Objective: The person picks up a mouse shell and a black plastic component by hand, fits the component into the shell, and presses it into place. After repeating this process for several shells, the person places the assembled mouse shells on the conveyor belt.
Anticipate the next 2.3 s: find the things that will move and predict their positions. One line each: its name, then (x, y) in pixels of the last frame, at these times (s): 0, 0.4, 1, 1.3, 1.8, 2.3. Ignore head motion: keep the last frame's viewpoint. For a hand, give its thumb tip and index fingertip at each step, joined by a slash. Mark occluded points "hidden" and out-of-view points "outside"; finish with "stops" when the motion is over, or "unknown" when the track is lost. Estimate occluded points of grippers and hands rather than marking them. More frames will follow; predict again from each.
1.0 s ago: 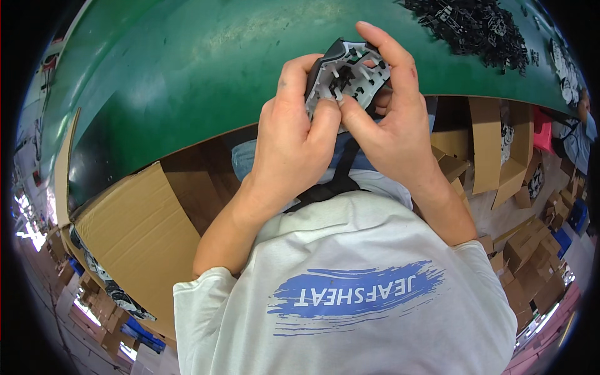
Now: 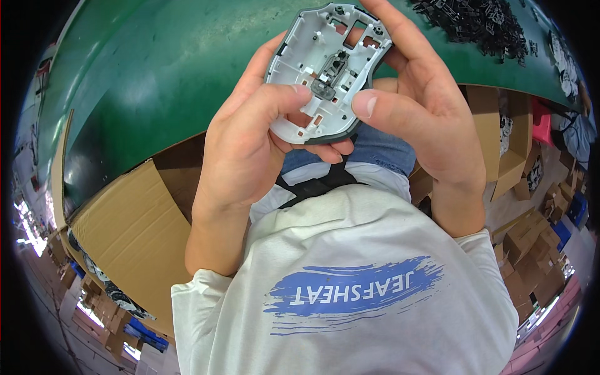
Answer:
grey and black mouse shell with black insert: (328, 73) (326, 67) (319, 66) (317, 70) (314, 63) (323, 70)
left hand: (291, 89)/(304, 46) (301, 83)/(302, 45) (296, 85)/(286, 50) (295, 87)/(290, 57) (296, 76)/(294, 49) (311, 77)/(302, 42)
right hand: (385, 126)/(376, 42) (385, 132)/(383, 42) (324, 114)/(330, 15) (326, 112)/(335, 14) (318, 77)/(358, 5) (330, 80)/(328, 5)

